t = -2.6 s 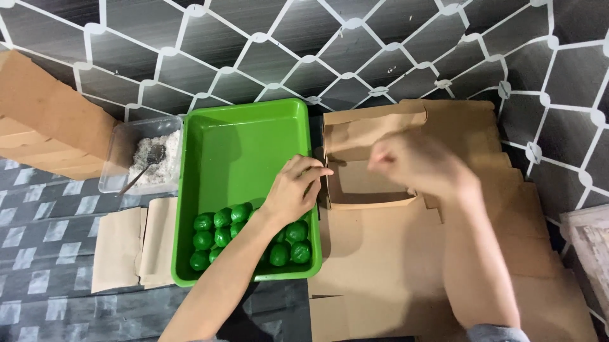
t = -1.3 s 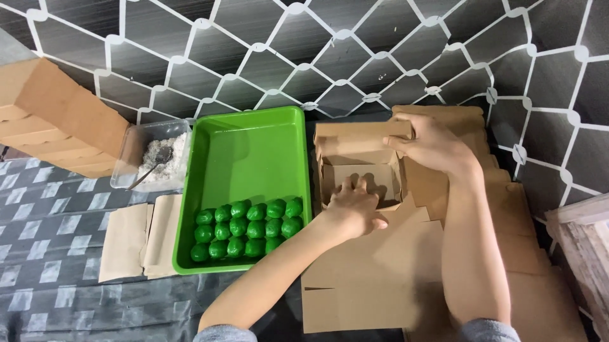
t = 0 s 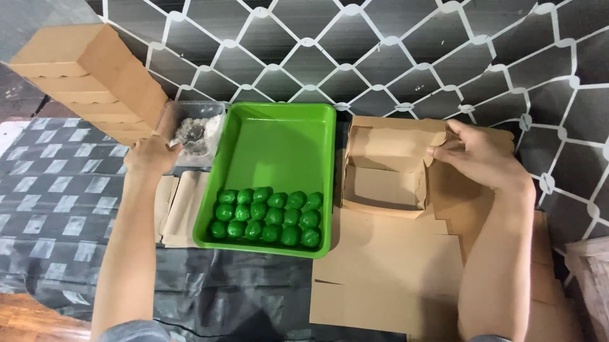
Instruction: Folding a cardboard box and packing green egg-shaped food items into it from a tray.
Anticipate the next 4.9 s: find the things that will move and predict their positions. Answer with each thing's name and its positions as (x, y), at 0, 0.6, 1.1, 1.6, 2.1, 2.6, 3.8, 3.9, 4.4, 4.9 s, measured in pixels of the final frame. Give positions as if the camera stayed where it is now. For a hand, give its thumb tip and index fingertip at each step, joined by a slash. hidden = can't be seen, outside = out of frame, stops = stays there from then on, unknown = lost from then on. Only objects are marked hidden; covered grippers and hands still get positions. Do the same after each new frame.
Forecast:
green egg-shaped food ball: (296, 199) (296, 199) (299, 194) (345, 172) (369, 174) (360, 178) (357, 169) stops
left hand: (181, 144)/(163, 150) (294, 206)/(300, 195) (297, 207)/(302, 186) (348, 185)/(346, 163) (347, 150)/(346, 148) (348, 163)/(346, 161) (350, 164)/(345, 167) (351, 165)/(346, 167) (333, 157)/(332, 159) (270, 207)/(280, 192)
right hand: (430, 150)/(447, 150) (428, 151)/(434, 136) (450, 152)/(454, 121) (397, 178)/(374, 156) (366, 186)/(365, 169) (373, 186)/(371, 176) (367, 177)/(371, 171) (367, 176)/(371, 172) (391, 181)/(387, 182) (451, 189)/(443, 144)

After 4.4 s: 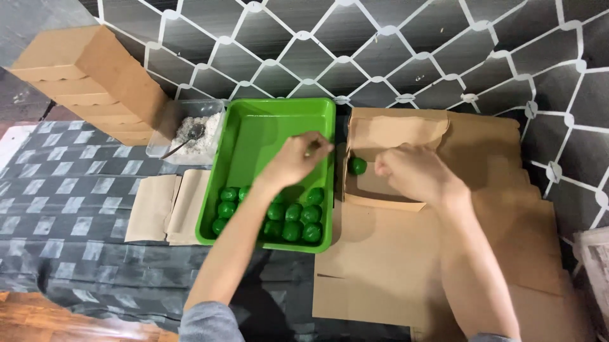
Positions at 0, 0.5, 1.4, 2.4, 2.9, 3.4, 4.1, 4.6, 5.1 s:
green egg-shaped food ball: (278, 198) (276, 194) (378, 162) (377, 170) (373, 168) stops
green egg-shaped food ball: (315, 196) (315, 196) (315, 196) (315, 196) (315, 196) (315, 196) (315, 196) (316, 195) (316, 179)
left hand: (330, 152)/(330, 154) (270, 204)/(280, 188) (365, 170)/(360, 161) (348, 163)/(344, 152) (349, 165)/(345, 156) (350, 165)/(346, 157) (341, 151)/(338, 147) (313, 203)/(316, 189) (315, 191)/(320, 173)
right hand: (390, 174)/(387, 176) (450, 182)/(441, 136) (373, 173)/(370, 159) (385, 178)/(388, 171) (382, 176)/(386, 173) (384, 175)/(391, 172) (392, 170)/(392, 172) (398, 164)/(401, 171) (371, 180)/(360, 157)

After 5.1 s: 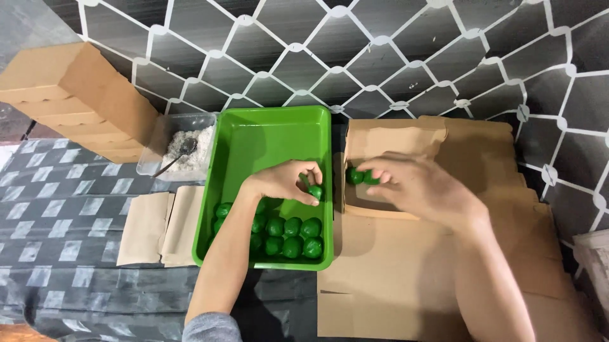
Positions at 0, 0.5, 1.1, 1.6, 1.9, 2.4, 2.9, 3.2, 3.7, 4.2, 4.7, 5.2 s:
green egg-shaped food ball: (315, 192) (337, 193) (338, 182) (350, 171) (389, 172) stops
left hand: (314, 206)/(318, 186) (336, 201)/(338, 184) (332, 191)/(329, 186) (332, 188)/(333, 185) (320, 159)/(322, 166) (323, 166)/(321, 163) (324, 169)/(323, 167) (301, 154)/(305, 153) (261, 143)/(271, 136) (205, 123)/(210, 114) (187, 142)/(182, 124) (249, 138)/(256, 135)
right hand: (373, 194)/(360, 170) (343, 207)/(329, 189) (336, 192)/(333, 176) (350, 181)/(345, 159) (395, 184)/(390, 174) (401, 181)/(396, 177) (410, 174)/(405, 174) (404, 177)/(406, 176) (401, 169)/(405, 154) (397, 170)/(402, 152) (393, 174)/(397, 153) (405, 162)/(396, 157)

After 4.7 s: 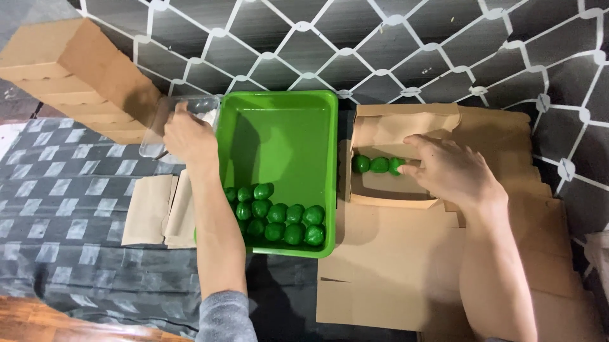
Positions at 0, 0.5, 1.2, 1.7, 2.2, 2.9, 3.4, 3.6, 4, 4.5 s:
green egg-shaped food ball: (263, 191) (263, 191) (260, 183) (267, 183) (343, 165) hidden hidden hidden hidden (412, 171)
left hand: (191, 125)/(185, 106) (253, 122)/(260, 119) (267, 197)/(255, 142) (278, 185)/(275, 161) (341, 159)/(333, 142) (355, 184)/(359, 171) stops
right hand: (402, 164)/(407, 143) (414, 152)/(406, 146) (408, 152)/(403, 138) (394, 157)/(388, 141) (346, 185)/(333, 152) (419, 175)/(413, 168) (422, 172)/(415, 173) (424, 170)/(417, 172) (417, 169)/(413, 168) (435, 167)/(428, 165)

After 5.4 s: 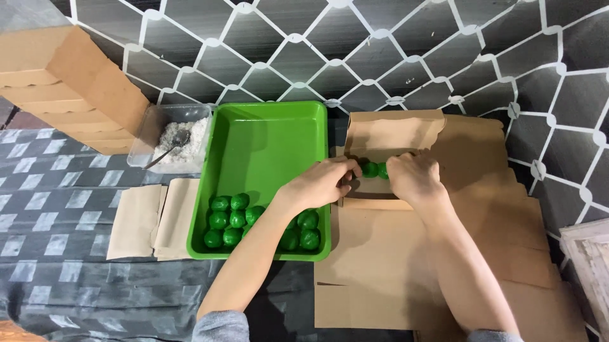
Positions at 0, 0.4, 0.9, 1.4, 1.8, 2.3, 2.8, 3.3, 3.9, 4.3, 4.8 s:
green egg-shaped food ball: (240, 201) (240, 201) (240, 201) (237, 201) (240, 201) (244, 199) (268, 178) (336, 166) (361, 182) (357, 186) (356, 184)
left hand: (348, 189)/(355, 180) (351, 190)/(357, 178) (244, 189)/(244, 178) (246, 203)/(237, 175) (248, 204)/(236, 177) (254, 204)/(252, 163) (273, 191)/(274, 170) (331, 163)/(322, 154) (350, 188)/(346, 172) (348, 197)/(346, 179) (349, 198)/(347, 178)
right hand: (403, 176)/(402, 182) (403, 174)/(404, 186) (396, 166)/(392, 162) (405, 166)/(401, 152) (404, 164)/(385, 157) (400, 163)/(372, 150) (378, 171)/(356, 160) (337, 182)/(330, 151) (363, 192)/(358, 175) (360, 185)/(370, 184) (371, 181)/(377, 184)

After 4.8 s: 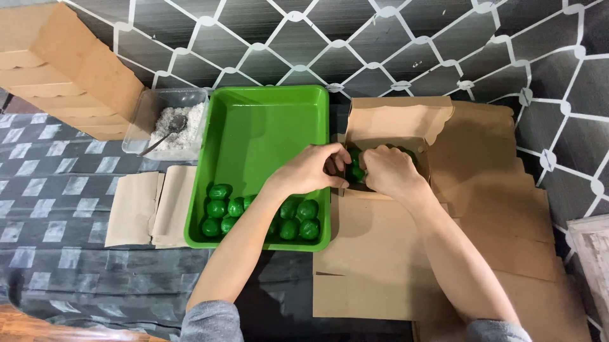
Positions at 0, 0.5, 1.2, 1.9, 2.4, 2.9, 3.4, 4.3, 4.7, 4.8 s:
green egg-shaped food ball: (219, 191) (219, 191) (220, 192) (282, 158) (369, 153) (377, 171) stops
left hand: (350, 188)/(348, 167) (342, 193)/(341, 172) (208, 184)/(221, 155) (280, 178)/(278, 155) (368, 159)/(355, 132) (346, 167)/(343, 142) (350, 171)/(338, 146) (322, 161)/(322, 137) (298, 203)/(305, 197) (302, 207)/(306, 196)
right hand: (373, 170)/(378, 173) (372, 172)/(375, 172) (415, 151)/(417, 129) (397, 173)/(382, 143) (367, 168)/(355, 143) (384, 182)/(374, 168) (377, 177)/(375, 168) (386, 173)/(378, 167) (450, 147)/(426, 140) (442, 156)/(424, 144)

